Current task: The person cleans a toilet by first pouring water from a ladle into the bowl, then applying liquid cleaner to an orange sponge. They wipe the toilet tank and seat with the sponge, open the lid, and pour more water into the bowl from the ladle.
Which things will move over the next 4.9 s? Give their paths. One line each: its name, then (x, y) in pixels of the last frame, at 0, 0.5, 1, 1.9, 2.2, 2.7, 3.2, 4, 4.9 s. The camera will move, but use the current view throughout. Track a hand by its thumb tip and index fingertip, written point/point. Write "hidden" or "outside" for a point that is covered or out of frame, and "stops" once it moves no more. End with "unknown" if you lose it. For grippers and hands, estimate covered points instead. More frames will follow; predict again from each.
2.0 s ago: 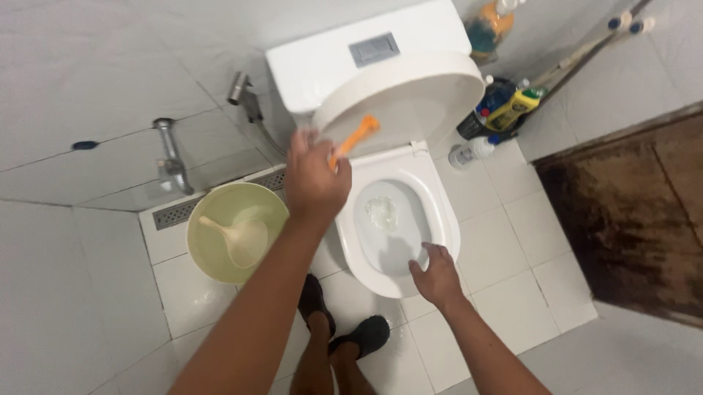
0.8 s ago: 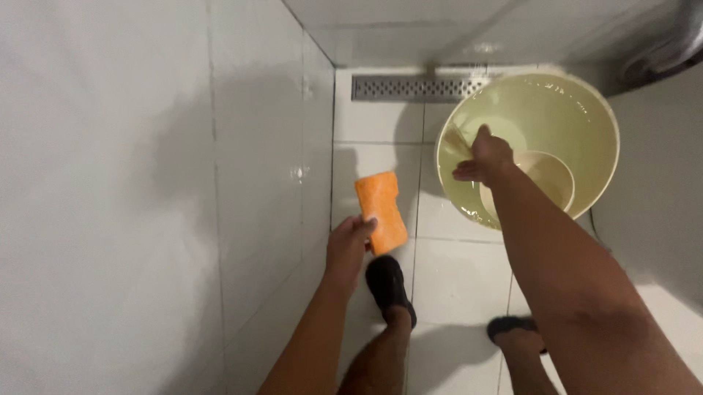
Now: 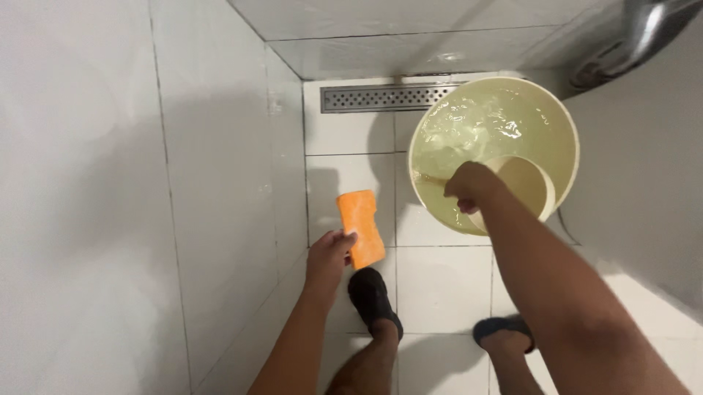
orange sponge: (361, 228) (367, 236) (374, 238) (397, 262) (473, 305) outside outside outside outside
cream plastic water ladle: (511, 192) (505, 173) (501, 153) (531, 185) outside hidden hidden hidden hidden
left hand: (352, 235)/(355, 238) (360, 241)/(364, 243) (365, 242)/(370, 244) (390, 263)/(388, 267) (461, 309)/(455, 314) outside outside outside outside
right hand: (463, 200)/(463, 196) (481, 221)/(487, 202) (501, 194)/(487, 224) (486, 231)/(481, 255) (579, 356)/(557, 384) outside outside unknown

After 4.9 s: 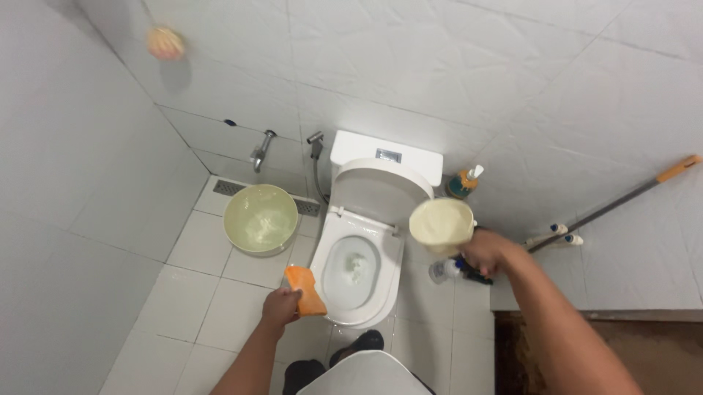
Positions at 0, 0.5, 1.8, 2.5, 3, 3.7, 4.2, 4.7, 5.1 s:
orange sponge: (305, 291) (302, 310) (358, 362) (352, 365) (348, 362) (288, 371) (203, 324) (193, 250) (203, 224)
cream plastic water ladle: (443, 227) (443, 229) (461, 318) (438, 271) (422, 308) (359, 224) (349, 223) (279, 206) (278, 194)
left hand: (300, 291)/(300, 298) (295, 311)/(294, 316) (354, 368)/(355, 371) (348, 370)/(350, 375) (345, 366)/(346, 371) (282, 376)/(286, 379) (195, 329)/(199, 331) (186, 251)/(190, 258) (196, 224)/(200, 231)
right hand: (458, 245)/(466, 260) (459, 250)/(465, 265) (480, 324)/(475, 329) (457, 291)/(457, 297) (442, 335)/(446, 341) (381, 263)/(388, 248) (353, 253)/(355, 265) (287, 222)/(295, 228) (281, 210)/(290, 210)

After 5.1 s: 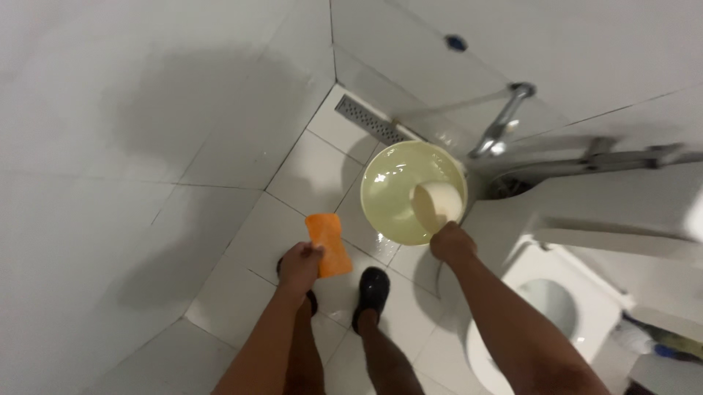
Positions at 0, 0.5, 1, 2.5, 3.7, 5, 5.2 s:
orange sponge: (328, 244) (324, 204) (341, 247) outside outside (580, 323) (549, 303)
cream plastic water ladle: (437, 206) (405, 200) (421, 233) outside outside outside outside
left hand: (321, 246)/(319, 250) (317, 205)/(318, 209) (331, 248)/(329, 253) outside outside/(699, 359) (583, 319)/(569, 314) (551, 304)/(538, 297)
right hand: (440, 241)/(448, 239) (407, 230)/(409, 233) (412, 278)/(404, 295) outside outside outside outside

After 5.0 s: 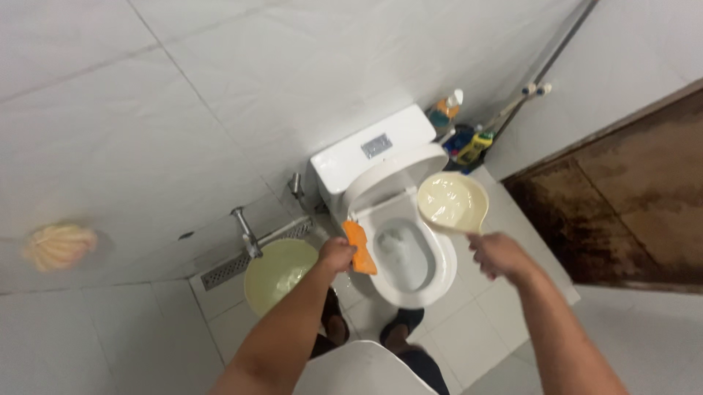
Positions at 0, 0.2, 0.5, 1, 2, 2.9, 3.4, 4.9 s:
orange sponge: (359, 248) (344, 257) (312, 280) (275, 334) (257, 343) (229, 330) (235, 332) (366, 299)
cream plastic water ladle: (454, 205) (429, 271) (382, 310) (346, 268) (346, 280) (311, 269) (288, 296) (424, 270)
left hand: (355, 248)/(354, 250) (342, 258)/(340, 259) (308, 284)/(306, 284) (271, 339)/(272, 335) (250, 348)/(252, 344) (224, 336)/(226, 336) (229, 337)/(234, 337) (359, 303)/(359, 300)
right hand: (471, 233)/(471, 251) (443, 297)/(447, 314) (393, 318)/(397, 329) (356, 289)/(356, 302) (356, 299)/(355, 311) (316, 297)/(324, 289) (299, 316)/(312, 331) (438, 307)/(449, 325)

